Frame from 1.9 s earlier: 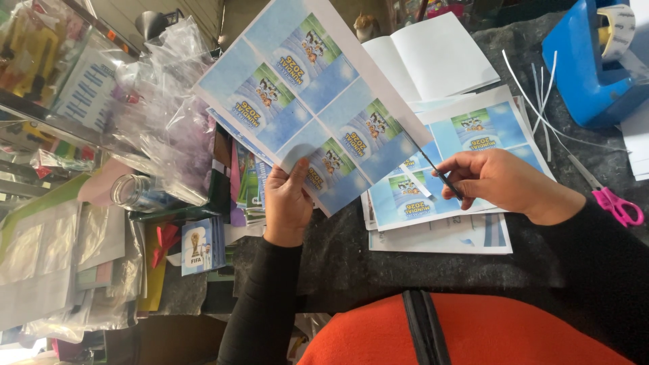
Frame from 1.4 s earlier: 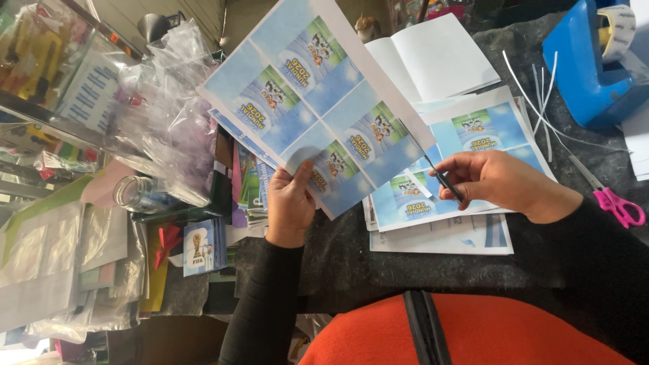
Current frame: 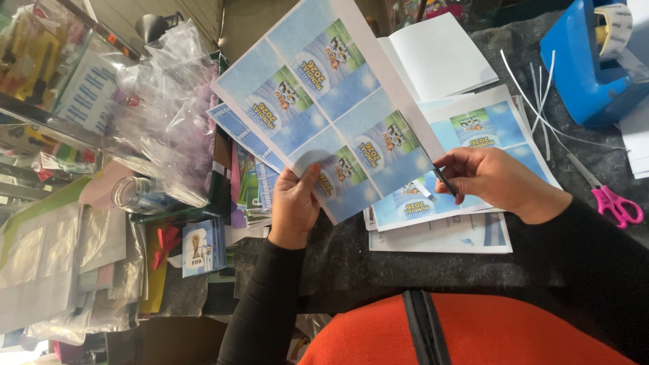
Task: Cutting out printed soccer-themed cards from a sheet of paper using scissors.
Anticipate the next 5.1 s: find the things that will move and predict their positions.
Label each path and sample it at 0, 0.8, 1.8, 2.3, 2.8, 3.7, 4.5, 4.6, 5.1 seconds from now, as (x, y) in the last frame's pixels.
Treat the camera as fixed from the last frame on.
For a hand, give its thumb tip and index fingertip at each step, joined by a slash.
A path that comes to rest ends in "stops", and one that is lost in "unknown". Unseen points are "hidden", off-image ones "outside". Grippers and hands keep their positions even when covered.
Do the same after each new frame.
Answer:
printed sheet of four soccer cards: (331, 124) (332, 122) (350, 132) (356, 137) (357, 136) (355, 136) (352, 150) (352, 150) (366, 158)
left hand: (312, 166)/(315, 156) (314, 166)/(315, 155) (326, 172)/(329, 159) (332, 177)/(334, 163) (334, 177)/(336, 164) (334, 177)/(335, 164) (319, 171)/(324, 159) (321, 171)/(326, 160) (332, 176)/(337, 163)

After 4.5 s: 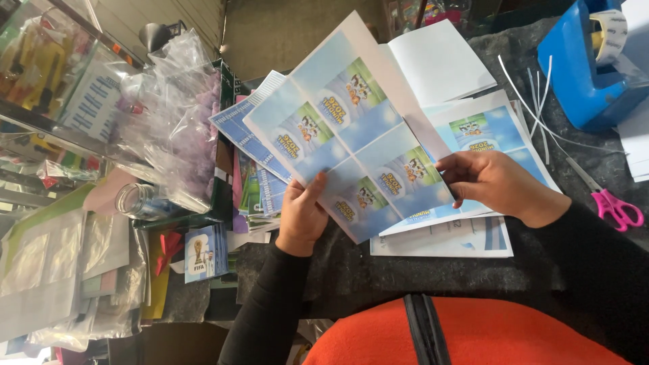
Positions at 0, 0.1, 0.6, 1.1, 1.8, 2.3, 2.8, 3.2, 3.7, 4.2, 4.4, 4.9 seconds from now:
printed sheet of four soccer cards: (352, 154) (352, 154) (365, 162) (367, 163) (368, 164) (381, 175) (381, 174) (382, 176) (393, 185) (392, 184) (393, 184) (398, 189)
black-handled scissors: (441, 170) (441, 171) (443, 173) (443, 171) (444, 172) (441, 155) (443, 155) (444, 156) (448, 142) (449, 143) (450, 145) (452, 138)
left hand: (319, 175)/(324, 163) (321, 175)/(326, 164) (333, 180)/(338, 168) (334, 182)/(340, 171) (335, 182)/(342, 170) (347, 189)/(354, 175) (347, 190)/(354, 176) (348, 191)/(355, 176) (358, 196)/(366, 185) (357, 195)/(365, 184) (357, 196)/(365, 184) (361, 199)/(371, 188)
right hand: (449, 189)/(433, 172) (450, 190)/(434, 173) (448, 191)/(431, 170) (449, 186)/(435, 168) (448, 184)/(433, 169) (449, 183)/(433, 162) (450, 180)/(435, 164) (450, 178)/(437, 163) (449, 175)/(439, 151) (451, 171)/(440, 154) (452, 170)/(441, 153) (455, 167)/(444, 148)

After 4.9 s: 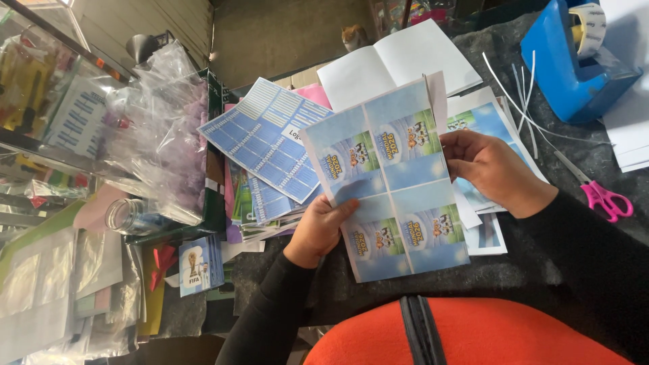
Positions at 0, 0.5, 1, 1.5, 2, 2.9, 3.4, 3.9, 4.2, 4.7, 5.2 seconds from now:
printed sheet of four soccer cards: (388, 191) (387, 190) (375, 180) (376, 178) (396, 174) (401, 140) (354, 131) (319, 133) stops
black-handled scissors: (439, 137) (455, 123) (455, 123) (467, 115) (450, 67) (516, 59) (490, 86) (454, 153) (449, 154) stops
left hand: (353, 202)/(362, 190) (352, 200)/(360, 192) (343, 194)/(349, 182) (340, 191)/(349, 185) (361, 177)/(357, 182) (341, 176)/(349, 168) (302, 172)/(307, 161) (271, 176)/(278, 164) (277, 178)/(281, 166) stops
right hand: (443, 165)/(432, 147) (454, 148)/(445, 132) (450, 158)/(444, 132) (461, 151)/(458, 118) (472, 98)/(472, 26) (499, 93)/(518, 63) (488, 120)/(482, 98) (474, 177)/(448, 156) (463, 177)/(440, 155) (467, 172)/(439, 155) (466, 170)/(441, 153)

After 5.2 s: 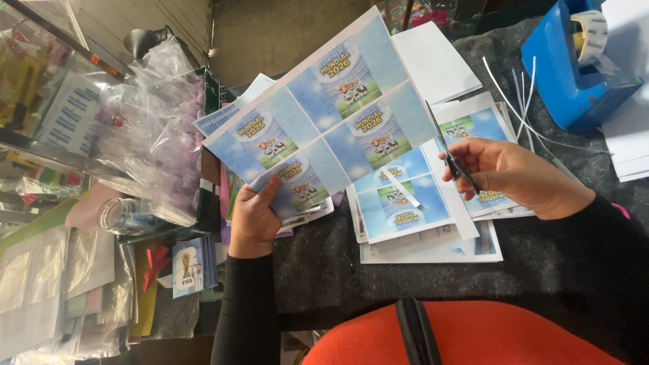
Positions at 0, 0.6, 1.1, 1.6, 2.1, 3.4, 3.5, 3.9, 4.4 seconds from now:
printed sheet of four soccer cards: (321, 135) (320, 135) (320, 135) (326, 138) (335, 144) (335, 144) (334, 144) (331, 141) (326, 140)
left hand: (273, 179)/(279, 167) (273, 179)/(280, 167) (274, 179)/(280, 169) (278, 180)/(283, 168) (285, 183)/(288, 168) (286, 183)/(288, 169) (285, 183)/(288, 169) (281, 181)/(285, 169) (279, 181)/(285, 171)

